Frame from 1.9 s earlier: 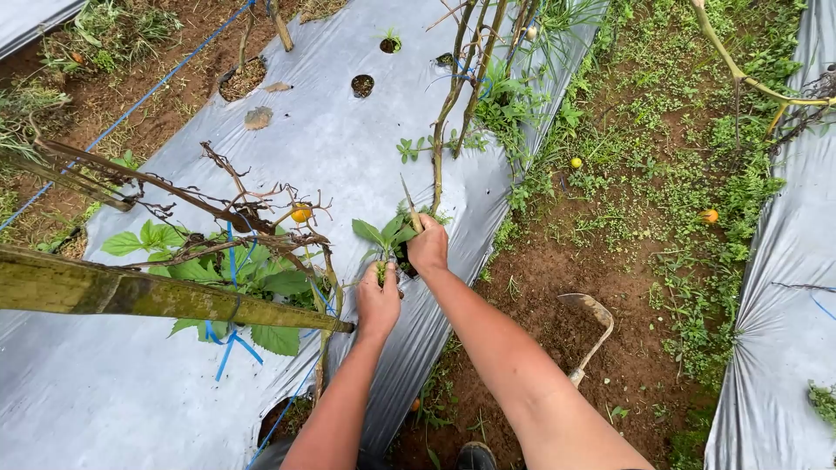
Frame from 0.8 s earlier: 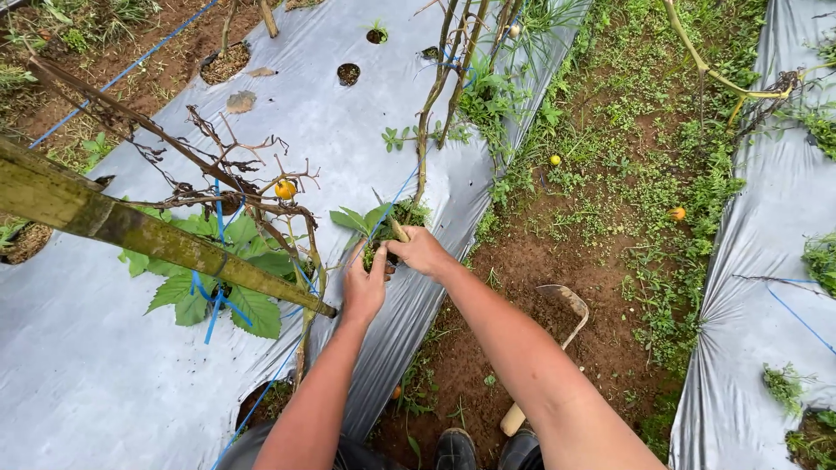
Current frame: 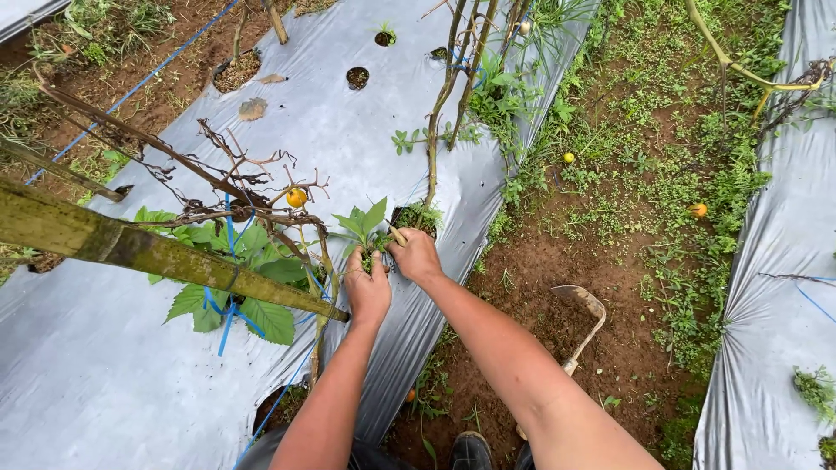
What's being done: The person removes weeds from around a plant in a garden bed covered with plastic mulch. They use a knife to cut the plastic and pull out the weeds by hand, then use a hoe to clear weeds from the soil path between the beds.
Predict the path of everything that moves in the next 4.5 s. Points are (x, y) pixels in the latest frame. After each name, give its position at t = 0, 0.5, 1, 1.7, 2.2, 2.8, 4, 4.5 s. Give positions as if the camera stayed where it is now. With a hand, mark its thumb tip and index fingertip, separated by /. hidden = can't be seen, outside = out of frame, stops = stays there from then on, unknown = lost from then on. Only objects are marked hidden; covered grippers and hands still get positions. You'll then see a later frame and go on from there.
small knife with wooden handle: (395, 232) (429, 222) (404, 244) (408, 220) (404, 224) (440, 214) (430, 219) (402, 229)
bunch of leafy green weeds: (364, 230) (364, 230) (366, 230) (375, 236) stops
left hand: (374, 254)/(362, 246) (377, 255)/(365, 249) (379, 255)/(366, 248) (383, 261)/(371, 250) (404, 268)/(391, 267) (393, 261)/(377, 261) (396, 262)/(381, 261) (398, 269)/(389, 265)
right hand: (386, 250)/(387, 244) (409, 229)/(412, 229) (393, 262)/(406, 262) (394, 244)/(400, 247) (393, 241)/(405, 251) (419, 227)/(431, 210) (415, 240)/(434, 244) (400, 252)/(412, 259)

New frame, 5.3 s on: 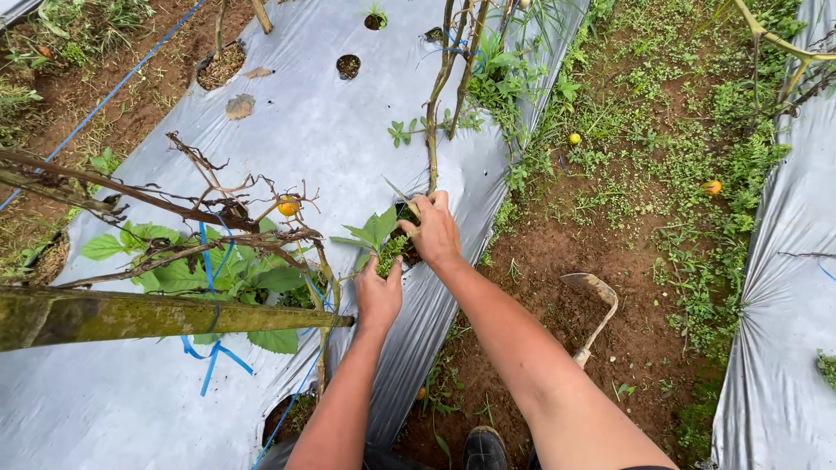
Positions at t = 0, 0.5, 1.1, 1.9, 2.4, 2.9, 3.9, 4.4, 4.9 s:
small knife with wooden handle: (409, 204) (405, 206) (435, 202) (414, 227) (432, 259) (389, 294) (371, 292) (351, 289) (352, 288)
bunch of leafy green weeds: (378, 240) (379, 241) (377, 239) (393, 233) (410, 262) (362, 319) (305, 331) (294, 291) (287, 286)
left hand: (400, 271)/(388, 267) (399, 269)/(389, 266) (399, 269)/(391, 267) (412, 263)/(401, 254) (425, 296)/(411, 294) (375, 354)/(361, 349) (306, 352)/(292, 341) (306, 323)/(289, 298) (304, 303)/(296, 298)
right hand: (400, 224)/(409, 206) (404, 220)/(409, 217) (426, 206)/(430, 208) (406, 250)/(405, 246) (433, 273)/(431, 264) (399, 309)/(413, 304) (376, 306)/(394, 304) (352, 302)/(363, 295) (349, 299)/(357, 291)

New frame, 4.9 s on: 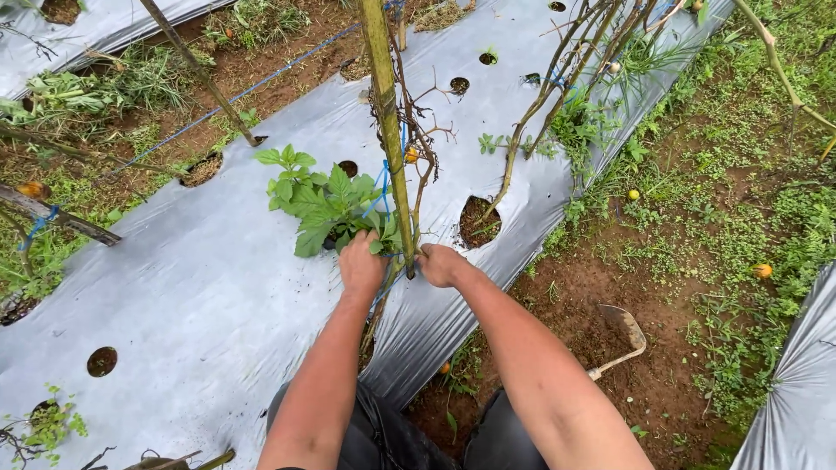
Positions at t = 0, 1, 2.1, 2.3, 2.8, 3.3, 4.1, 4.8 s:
small knife with wooden handle: (418, 251) (429, 243) (446, 246) (406, 275) (370, 247) (370, 242) (363, 236) (361, 233)
bunch of leafy green weeds: (374, 230) (356, 221) (333, 233) (318, 243) (324, 226) (326, 214) (314, 213) (312, 209)
left hand: (382, 247)/(377, 241) (381, 237)/(356, 240) (359, 247)/(347, 249) (341, 251)/(325, 254) (344, 247)/(314, 234) (353, 230)/(328, 230) (344, 227)/(324, 236) (340, 223)/(319, 233)
right hand: (415, 257)/(420, 256) (435, 251)/(437, 260) (446, 275)/(441, 259) (414, 298)/(413, 296) (373, 262)/(384, 250) (376, 255)/(380, 240) (367, 244)/(370, 235) (360, 243)/(364, 234)

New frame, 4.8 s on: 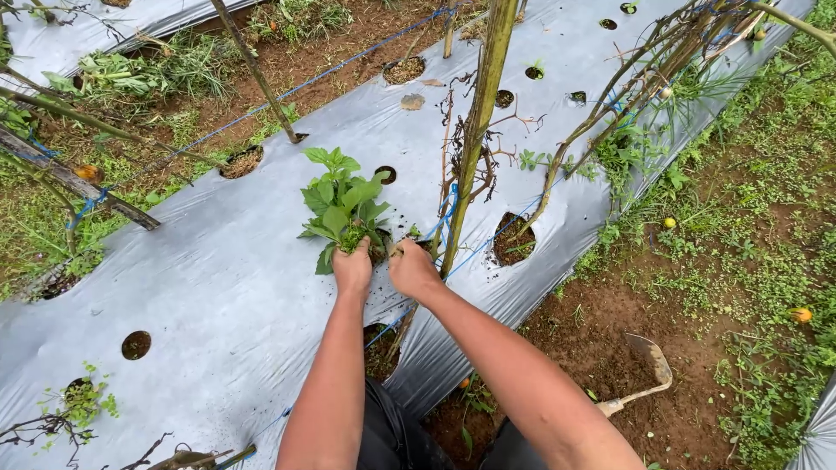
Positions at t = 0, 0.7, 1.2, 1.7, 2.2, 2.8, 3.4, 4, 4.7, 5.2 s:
small knife with wooden handle: (395, 249) (389, 254) (387, 258) (386, 261) (383, 257) (377, 252) (367, 264) (384, 225) (371, 226) (370, 229)
bunch of leafy green weeds: (346, 219) (341, 222) (347, 226) (332, 229) (310, 235) (293, 233) (292, 236) (294, 226) (327, 203) (336, 193)
left hand: (373, 236)/(350, 243) (359, 236)/(344, 246) (364, 240)/(350, 238) (352, 237)/(342, 236) (329, 241)/(316, 252) (312, 228)/(303, 235) (312, 229)/(306, 233) (316, 211)/(303, 219) (342, 211)/(332, 209) (355, 206)/(344, 205)
right hand: (394, 261)/(397, 250) (386, 266)/(391, 252) (385, 272)/(400, 249) (390, 271)/(392, 257) (387, 272)/(388, 257) (387, 268)/(383, 253) (376, 284)/(370, 266) (394, 247)/(384, 224) (368, 231)/(364, 214) (372, 236)/(366, 231)

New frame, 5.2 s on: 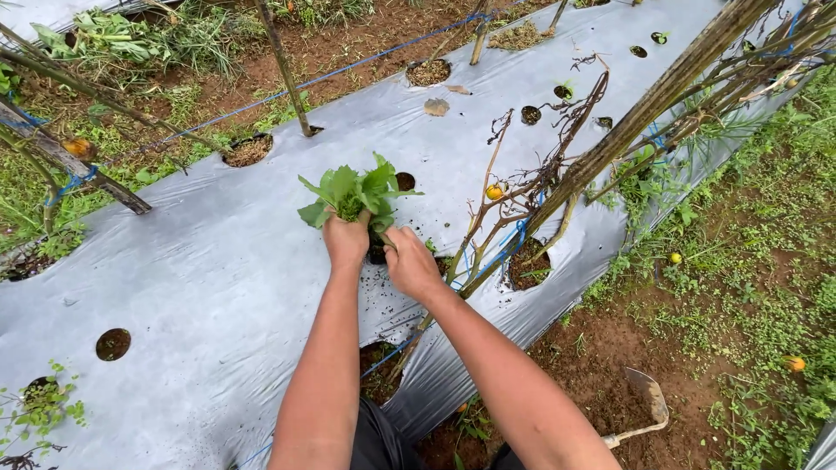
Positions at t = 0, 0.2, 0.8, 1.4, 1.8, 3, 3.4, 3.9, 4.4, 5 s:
small knife with wooden handle: (387, 240) (385, 242) (385, 228) (376, 229) (385, 223) hidden hidden hidden hidden hidden
bunch of leafy green weeds: (350, 196) (350, 196) (327, 199) (325, 203) stops
left hand: (369, 212)/(357, 209) (363, 212)/(349, 210) (343, 212)/(334, 223) (342, 219)/(336, 226) (341, 219)/(333, 220) (344, 212)/(336, 210) (343, 218)/(335, 214) stops
right hand: (388, 248)/(382, 242) (388, 248)/(377, 231) (390, 237)/(389, 226) (379, 236)/(378, 225) (388, 232)/(385, 223) (373, 233)/(372, 234) (377, 233)/(374, 234) (378, 229)/(375, 230) stops

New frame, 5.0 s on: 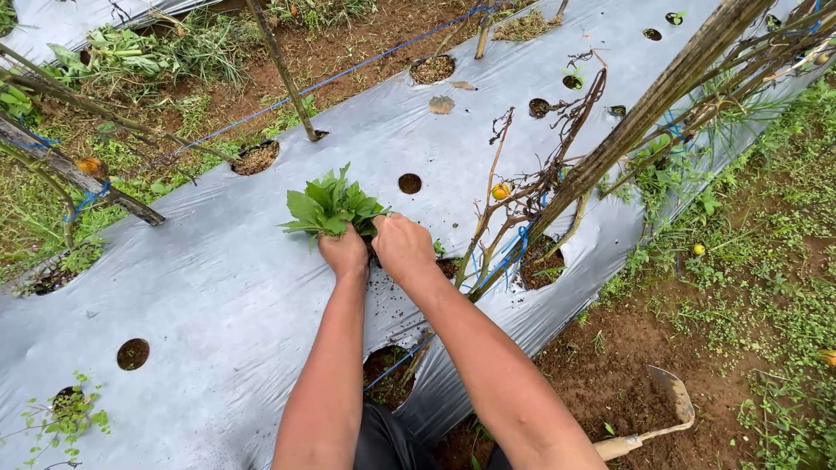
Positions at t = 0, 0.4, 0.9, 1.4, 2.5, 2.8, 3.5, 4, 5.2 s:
small knife with wooden handle: hidden hidden hidden (404, 217) (440, 215) (456, 202) (431, 218) (489, 316) (676, 442)
bunch of leafy green weeds: (332, 209) (333, 209) (324, 218) (340, 218) (411, 238) (383, 224) (427, 236) (471, 306) (609, 399)
left hand: (352, 224)/(345, 220) (351, 222)/(345, 218) (342, 223)/(335, 228) (354, 216)/(351, 229) (429, 263)/(432, 256) (413, 244)/(404, 243) (446, 252)/(439, 251) (493, 315)/(479, 284) (585, 404)/(590, 376)
right hand: (386, 235)/(379, 231) (384, 235)/(382, 235) (388, 244)/(384, 243) (416, 232)/(410, 221) (446, 245)/(450, 216) (462, 231)/(467, 207) (444, 239)/(442, 214) (526, 336)/(499, 317) (682, 456)/(668, 455)

